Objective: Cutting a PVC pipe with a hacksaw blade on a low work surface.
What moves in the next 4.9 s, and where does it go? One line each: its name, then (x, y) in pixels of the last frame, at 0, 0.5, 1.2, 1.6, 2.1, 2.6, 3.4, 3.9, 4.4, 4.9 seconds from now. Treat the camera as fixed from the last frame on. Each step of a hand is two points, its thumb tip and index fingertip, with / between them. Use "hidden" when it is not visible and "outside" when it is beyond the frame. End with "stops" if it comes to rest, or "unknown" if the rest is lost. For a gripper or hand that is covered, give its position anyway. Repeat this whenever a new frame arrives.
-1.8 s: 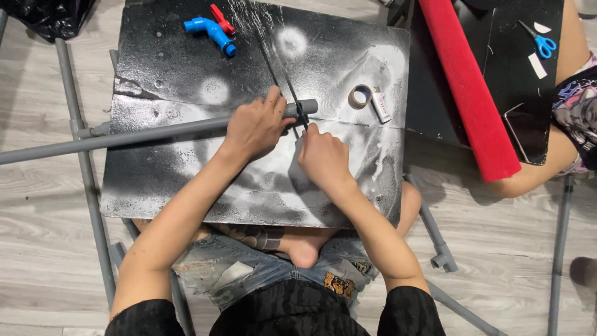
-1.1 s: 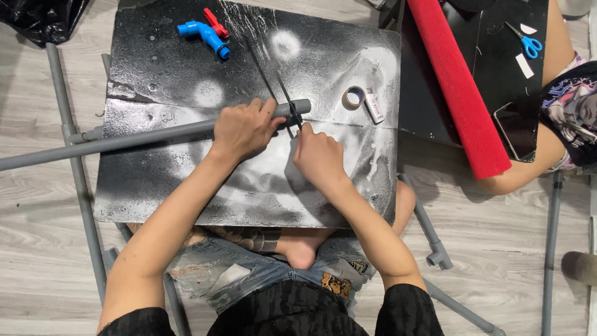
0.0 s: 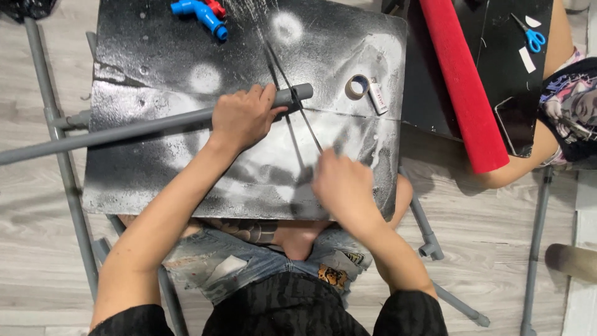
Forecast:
long gray PVC pipe with tee fitting: (156, 125) (154, 129) (153, 131) (153, 133) (153, 134) (153, 132) (153, 126) (142, 124) (152, 129) (154, 127)
thin dark hacksaw blade: (294, 96) (281, 65) (301, 108) (276, 61) (278, 64) (288, 85) (275, 68) (276, 63) (273, 61) (281, 74)
left hand: (283, 104)/(264, 94) (282, 102)/(262, 93) (281, 103)/(262, 92) (282, 104)/(262, 96) (282, 105)/(262, 97) (281, 105)/(261, 97) (276, 96)/(254, 97) (261, 71)/(255, 92) (262, 76)/(257, 91) (262, 77)/(259, 94)
right hand: (322, 161)/(328, 166) (306, 131)/(310, 133) (328, 171)/(333, 176) (302, 121)/(305, 127) (305, 127)/(309, 131) (318, 149)/(323, 155) (302, 125)/(307, 128) (301, 125)/(306, 132) (302, 118)/(307, 123) (313, 139)/(317, 137)

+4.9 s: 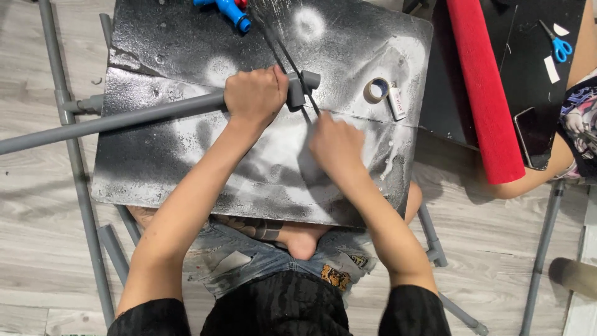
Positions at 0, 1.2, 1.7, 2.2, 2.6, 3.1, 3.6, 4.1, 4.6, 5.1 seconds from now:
thin dark hacksaw blade: (293, 65) (312, 99) (314, 109) (301, 89) (288, 60) (305, 89) (318, 117) (307, 93) (291, 56) (305, 92)
right hand: (321, 135)/(325, 132) (337, 168)/(345, 169) (338, 175)/(345, 178) (323, 155)/(325, 155) (312, 123)/(319, 128) (331, 158)/(337, 161) (340, 182)/(350, 188) (325, 162)/(335, 167) (316, 118)/(318, 123) (332, 165)/(336, 163)

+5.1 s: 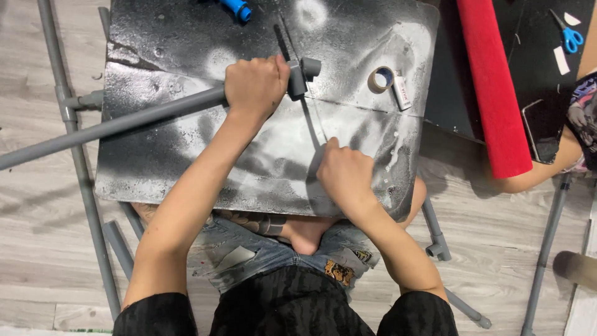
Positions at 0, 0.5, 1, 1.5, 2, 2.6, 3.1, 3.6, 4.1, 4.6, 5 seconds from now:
long gray PVC pipe with tee fitting: (160, 112) (161, 103) (161, 99) (163, 102) (161, 102) (161, 102) (160, 100) (160, 105) (162, 106) (164, 101) (160, 101)
thin dark hacksaw blade: (305, 82) (290, 53) (301, 71) (310, 95) (318, 110) (318, 108) (305, 80) (293, 57) (298, 70) (309, 93) (307, 63)
left hand: (278, 56)/(266, 75) (278, 62)/(268, 78) (277, 60)/(266, 80) (276, 61)/(264, 80) (276, 61)/(263, 79) (278, 61)/(265, 80) (279, 61)/(265, 82) (276, 62)/(266, 79) (277, 62)/(266, 78) (278, 62)/(271, 80) (290, 67)/(275, 70)
right hand: (333, 158)/(338, 155) (322, 119)/(327, 119) (330, 143)/(337, 141) (340, 160)/(348, 165) (344, 172)/(354, 178) (345, 172)/(353, 177) (333, 154)/(339, 151) (316, 119)/(323, 124) (327, 132)/(335, 138) (342, 155)/(348, 161) (334, 127)/(337, 135)

